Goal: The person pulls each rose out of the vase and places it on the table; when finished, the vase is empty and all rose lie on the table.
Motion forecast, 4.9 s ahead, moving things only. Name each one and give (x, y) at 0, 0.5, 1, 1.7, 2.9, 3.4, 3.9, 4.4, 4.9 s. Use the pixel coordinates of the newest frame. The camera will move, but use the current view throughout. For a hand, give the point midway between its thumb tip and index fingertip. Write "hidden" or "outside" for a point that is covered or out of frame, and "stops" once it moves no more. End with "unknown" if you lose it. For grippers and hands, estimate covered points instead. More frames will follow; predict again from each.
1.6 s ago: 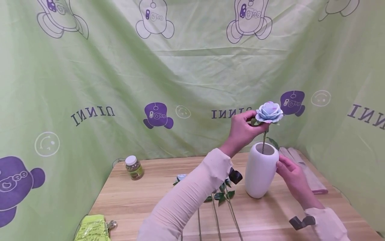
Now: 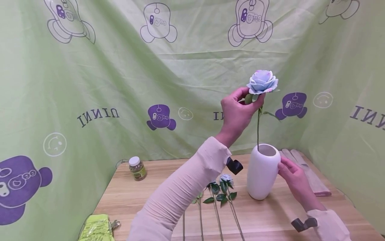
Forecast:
light blue rose: (262, 84) (263, 74) (257, 79) (217, 94) (184, 125) (176, 143) (171, 157) (170, 169) (170, 175)
left hand: (263, 93) (264, 85) (258, 90) (220, 105) (187, 134) (178, 152) (170, 167) (169, 179) (168, 185)

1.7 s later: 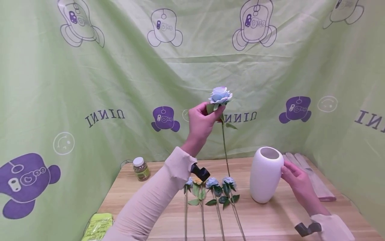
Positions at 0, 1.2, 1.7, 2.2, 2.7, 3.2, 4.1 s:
light blue rose: (221, 97) (188, 127) (180, 144) (175, 158) (173, 170) (173, 176) (176, 181)
left hand: (223, 107) (190, 136) (181, 153) (173, 168) (172, 179) (171, 186) (172, 188)

